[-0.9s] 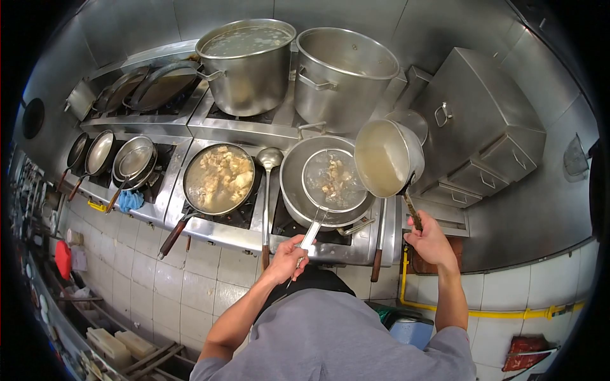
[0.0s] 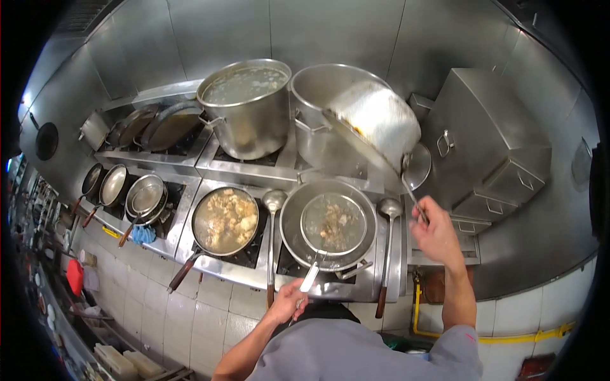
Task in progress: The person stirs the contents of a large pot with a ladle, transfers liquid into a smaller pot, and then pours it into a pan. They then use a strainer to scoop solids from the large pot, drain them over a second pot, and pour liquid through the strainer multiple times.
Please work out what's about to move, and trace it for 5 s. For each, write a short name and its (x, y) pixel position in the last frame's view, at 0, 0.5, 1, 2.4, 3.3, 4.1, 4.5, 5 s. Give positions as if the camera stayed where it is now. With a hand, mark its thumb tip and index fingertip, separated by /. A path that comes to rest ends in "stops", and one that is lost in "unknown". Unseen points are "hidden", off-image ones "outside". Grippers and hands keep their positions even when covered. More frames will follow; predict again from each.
metal saucepan with long handle: (374, 129) (361, 91) (349, 102) (394, 172) (379, 217) (379, 203) (385, 195) (408, 196)
round mesh strainer: (333, 225) (328, 226) (327, 223) (320, 219) (329, 228) (329, 228) (333, 228) (336, 217)
left hand: (303, 293)/(314, 283) (305, 302)/(315, 289) (311, 303)/(318, 289) (299, 291)/(309, 281) (306, 293)/(315, 284) stops
right hand: (418, 223)/(419, 216) (382, 100)/(385, 107) (365, 104)/(363, 108) (441, 241)/(442, 226) (403, 283)/(410, 272) (396, 269)/(401, 269) (399, 266)/(402, 265) (398, 263)/(400, 267)

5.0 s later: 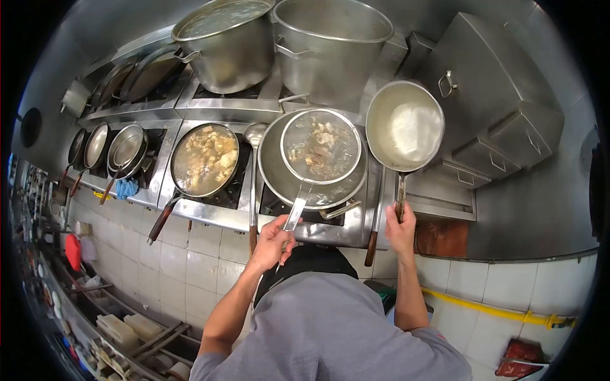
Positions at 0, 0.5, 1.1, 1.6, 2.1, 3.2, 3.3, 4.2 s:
metal saucepan with long handle: (404, 128) (390, 192) (361, 241) (371, 215) (378, 223) (371, 236) stops
round mesh strainer: (320, 147) (319, 147) (291, 153) (296, 153) (305, 156) (320, 147) (321, 147) (269, 128)
left hand: (289, 232)/(301, 219) (287, 232)/(297, 219) (246, 234)/(260, 223) (249, 227)/(264, 217) (262, 221)/(275, 212) (268, 208)/(281, 198) (272, 208)/(283, 197) (236, 206)/(246, 193)
right hand: (390, 205)/(392, 210) (378, 252)/(386, 252) (345, 302)/(353, 302) (344, 247)/(348, 250) (341, 253)/(347, 248) (336, 295)/(337, 292) (323, 288)/(334, 283) (375, 257)/(403, 256)

